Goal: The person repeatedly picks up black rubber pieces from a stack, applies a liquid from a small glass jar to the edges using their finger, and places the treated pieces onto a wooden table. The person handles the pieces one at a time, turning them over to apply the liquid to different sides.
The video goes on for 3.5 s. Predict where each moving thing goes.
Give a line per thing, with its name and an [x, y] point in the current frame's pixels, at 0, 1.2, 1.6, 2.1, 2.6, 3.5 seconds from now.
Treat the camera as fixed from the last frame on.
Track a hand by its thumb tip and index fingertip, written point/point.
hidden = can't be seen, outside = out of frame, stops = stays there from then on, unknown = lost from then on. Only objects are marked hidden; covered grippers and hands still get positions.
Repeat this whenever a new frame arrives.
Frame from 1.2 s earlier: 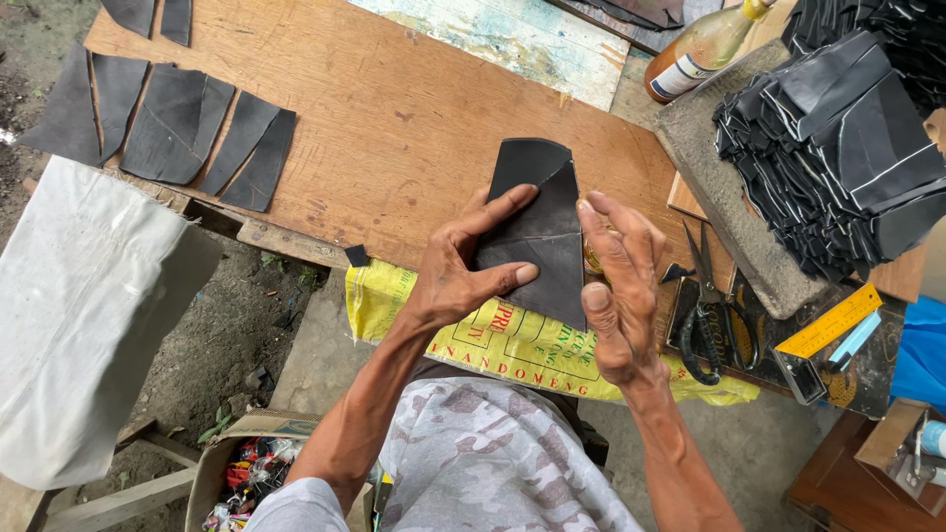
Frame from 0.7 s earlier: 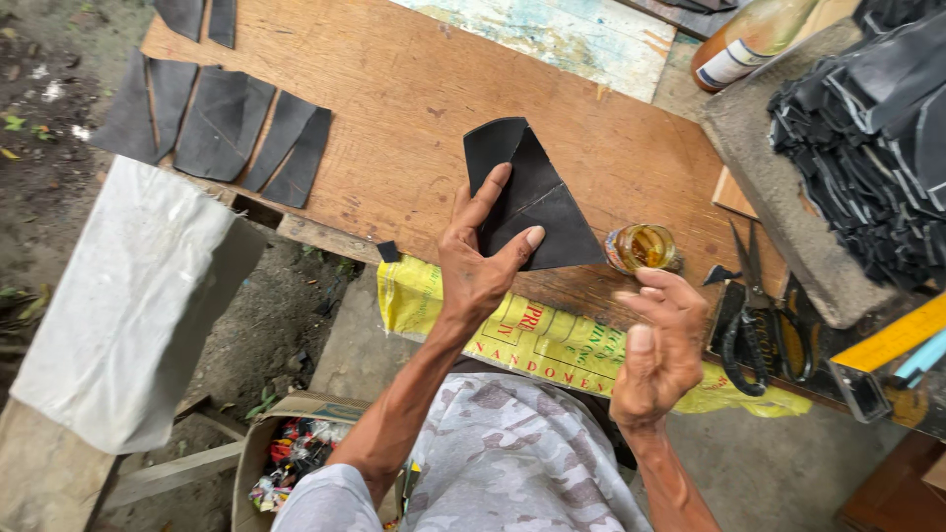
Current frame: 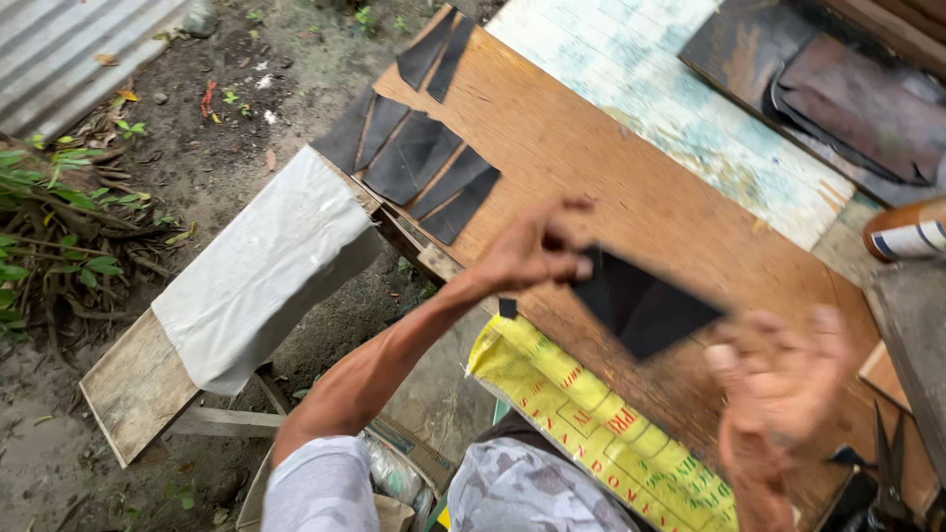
wide black rubber piece: [641, 304] [468, 96] stops
narrow black rubber strip: hidden hidden hidden outside outside [719, 404]
left hand: [583, 265]/[585, 199] [504, 86]/[485, 67] outside outside outside [701, 445]/[725, 383]
right hand: [714, 362]/[811, 314] [786, 408]/[847, 385] outside outside outside [771, 498]/[741, 449]

